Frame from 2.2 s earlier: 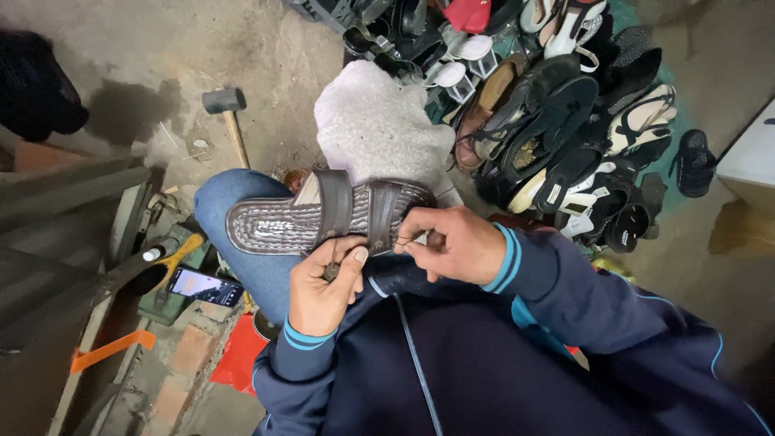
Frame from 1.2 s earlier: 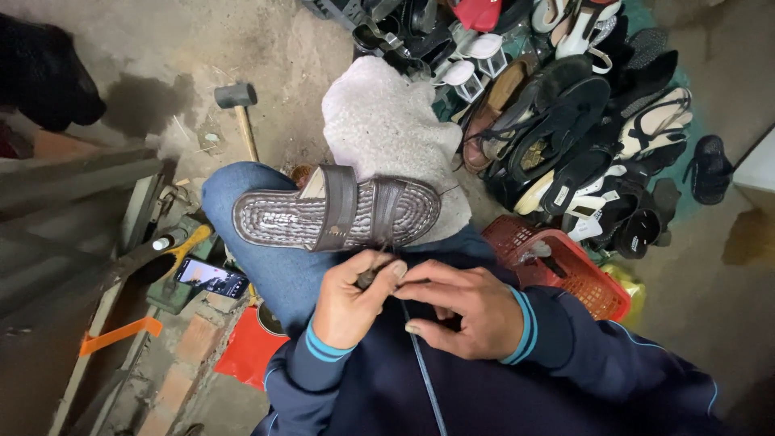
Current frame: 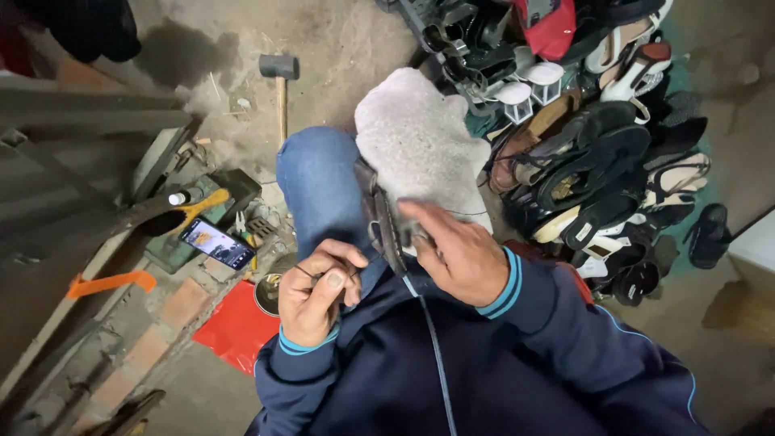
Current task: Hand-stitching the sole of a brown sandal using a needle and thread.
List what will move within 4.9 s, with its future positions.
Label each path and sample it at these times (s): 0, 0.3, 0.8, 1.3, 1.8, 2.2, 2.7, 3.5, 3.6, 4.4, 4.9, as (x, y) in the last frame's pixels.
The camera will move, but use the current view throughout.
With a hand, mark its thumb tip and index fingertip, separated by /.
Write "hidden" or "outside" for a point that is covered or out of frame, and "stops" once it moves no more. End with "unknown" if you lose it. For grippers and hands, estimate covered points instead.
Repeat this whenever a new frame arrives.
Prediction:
brown sandal: (380, 218) (380, 218) (380, 218) (404, 220) (411, 197) (408, 191) (416, 184) (411, 195) (410, 193) (394, 187) (373, 213)
stitching awl: (311, 276) (310, 281) (314, 295) (329, 289) (354, 251) (395, 245) (410, 234) (405, 231) (405, 227) (428, 208) (394, 232)
left hand: (340, 272)/(353, 290) (339, 278)/(351, 298) (337, 293)/(346, 313) (359, 281)/(365, 298) (359, 281)/(358, 247) (405, 268)/(411, 242) (419, 249)/(418, 228) (398, 242)/(408, 227) (393, 240)/(406, 225) (401, 227)/(400, 228) (371, 253)/(368, 245)
right hand: (421, 236)/(403, 207) (454, 241)/(431, 237) (446, 245)/(428, 231) (443, 251)/(475, 257) (483, 233)/(492, 265) (481, 226)/(480, 252) (485, 216)/(488, 245) (435, 236)/(457, 236) (434, 235)/(452, 240) (415, 270)/(432, 229) (453, 215)/(456, 213)

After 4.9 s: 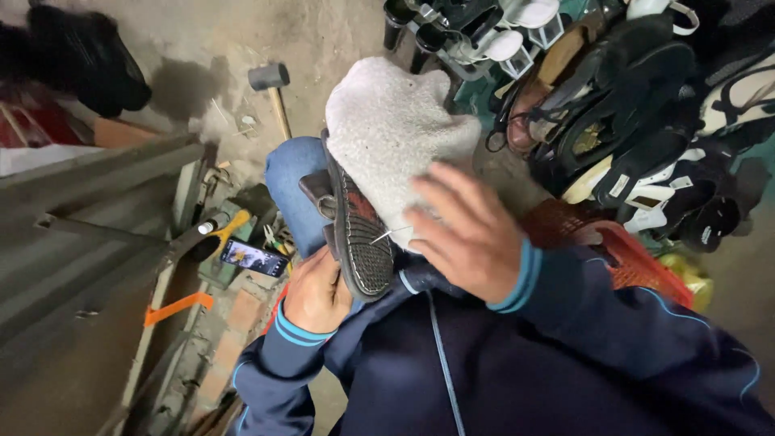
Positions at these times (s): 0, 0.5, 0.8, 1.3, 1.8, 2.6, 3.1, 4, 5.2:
stitching awl: (378, 237) (384, 239) (384, 237) (372, 248) (347, 272) (309, 309) (324, 307) (356, 303) (370, 272)
dark thread: hidden (413, 211) (399, 229) (371, 246) hidden hidden hidden hidden hidden
left hand: (354, 265)/(356, 253) (353, 266)/(365, 244) (363, 259)/(362, 248) (332, 273)/(327, 293) (349, 274)/(355, 246) (318, 313)/(316, 322) (302, 286)/(342, 302) (379, 292)/(379, 288) (368, 257)/(372, 257)
right hand: (418, 219)/(423, 216) (417, 233)/(401, 226) (413, 243)/(393, 219) (383, 257)/(364, 242) (398, 299)/(313, 254) (407, 278)/(377, 231) (405, 365)/(401, 363) (399, 284)/(363, 240) (379, 281)/(355, 219)

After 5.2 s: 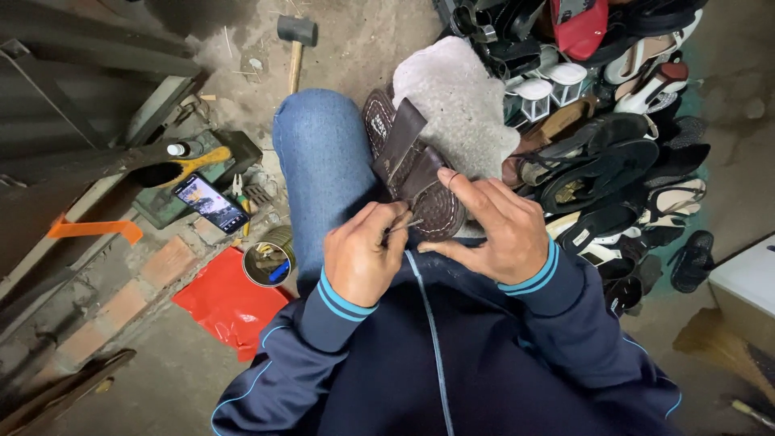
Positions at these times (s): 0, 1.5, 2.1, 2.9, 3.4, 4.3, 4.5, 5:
brown sandal: (409, 167) (392, 180) (412, 169) (417, 163) (418, 164) (423, 163) stops
stitching awl: (397, 230) (378, 256) (401, 245) (425, 227) (421, 231) (425, 258) (415, 229) (422, 244)
left hand: (400, 215)/(404, 216) (385, 251)/(391, 240) (404, 238)/(403, 239) (430, 210)/(420, 217) (428, 223)/(416, 236) (431, 245)/(433, 252) (431, 234)/(416, 232) (429, 233)/(415, 252)
right hand: (416, 236)/(435, 161) (457, 234)/(468, 275) (452, 229)/(466, 216) (464, 214)/(481, 223) (463, 216)/(482, 225) (492, 197)/(477, 219) (495, 200)/(468, 196) (493, 195)/(488, 236)

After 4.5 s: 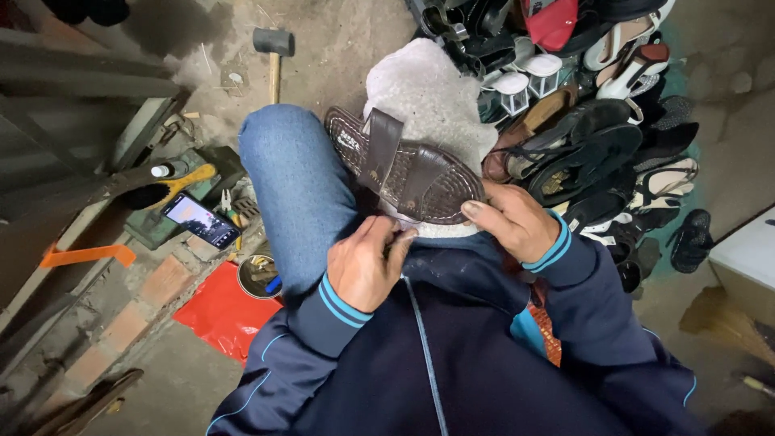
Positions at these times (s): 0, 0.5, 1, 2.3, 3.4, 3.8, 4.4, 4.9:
brown sandal: (402, 166) (404, 166) (401, 164) (404, 160) (400, 158) (399, 156) (393, 163) (372, 190)
stitching awl: (397, 233) (404, 247) (419, 244) (428, 192) (423, 190) (427, 186) (414, 196) (367, 239)
left hand: (413, 236)/(399, 235) (411, 235)/(398, 255) (436, 239)/(413, 264) (417, 223)/(429, 197) (399, 234)/(424, 190) (406, 229)/(428, 188) (399, 221)/(422, 199) (373, 247)/(360, 240)
right hand: (473, 197)/(448, 195) (469, 193)/(468, 234) (472, 201)/(465, 212) (470, 189)/(470, 210) (439, 206)/(445, 201) (438, 206)/(441, 197) (424, 216)/(443, 219) (389, 255)/(415, 248)

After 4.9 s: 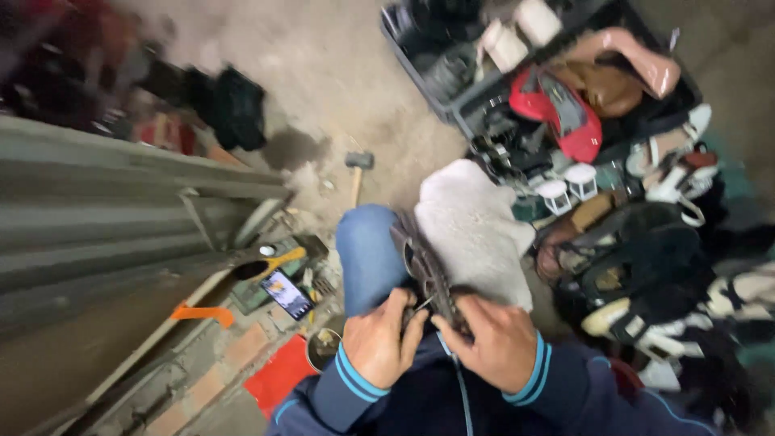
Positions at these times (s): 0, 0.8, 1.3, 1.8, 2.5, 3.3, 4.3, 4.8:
brown sandal: (424, 269) (413, 371) (388, 328) (404, 252) (414, 257) (410, 251) (434, 245) (434, 250)
stitching awl: (418, 308) hidden hidden hidden hidden hidden (427, 271) (404, 262)
left hand: (422, 314)/(412, 308) (395, 385)/(401, 387) (375, 339)/(371, 351) (403, 264)/(399, 276) (407, 258)/(407, 274) (377, 271)/(391, 292) (426, 273)/(426, 263) (424, 255)/(418, 256)
right hand: (435, 322)/(458, 319) (463, 392)/(456, 343) (420, 378)/(413, 372) (432, 250)/(422, 242) (443, 260)/(426, 232) (459, 269)/(446, 278) (454, 272)/(453, 223) (446, 275)/(443, 229)

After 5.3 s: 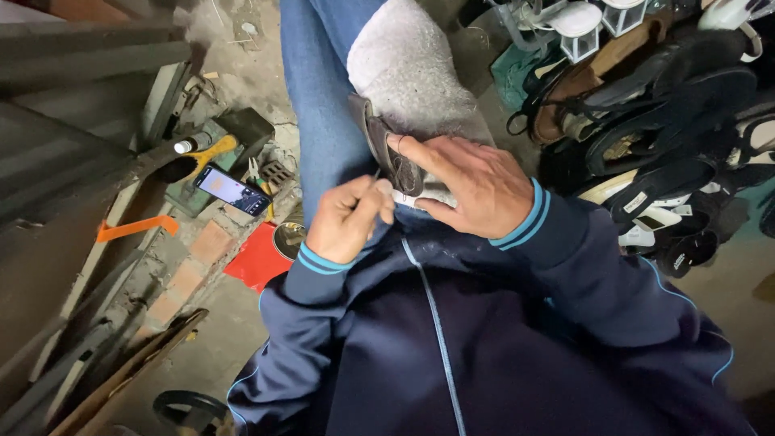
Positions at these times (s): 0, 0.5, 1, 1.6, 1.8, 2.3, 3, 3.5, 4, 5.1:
brown sandal: (387, 148) (373, 157) (373, 157) (373, 157) (373, 157) (373, 157) (409, 141) (433, 128) (413, 129) (406, 123)
stitching awl: (371, 184) (349, 193) (346, 190) (304, 203) (292, 212) (316, 241) (396, 217) (386, 213) (442, 173) (446, 148)
dark thread: hidden (421, 169) (424, 192) hidden hidden hidden hidden hidden hidden hidden
left hand: (386, 188)/(389, 210) (377, 198)/(370, 211) (377, 197)/(371, 207) (339, 197)/(341, 201) (328, 202)/(334, 213) (344, 228)/(360, 235) (416, 211)/(420, 214) (392, 235)/(391, 194) (429, 204)/(440, 177) (431, 183)/(448, 157)
right hand: (417, 200)/(394, 138) (417, 216)/(425, 209) (383, 236)/(386, 238) (405, 186)/(409, 173) (430, 178)/(439, 183) (403, 174)/(391, 158) (472, 156)/(502, 179) (529, 145)/(528, 176) (490, 165)/(489, 181) (472, 159)/(484, 178)

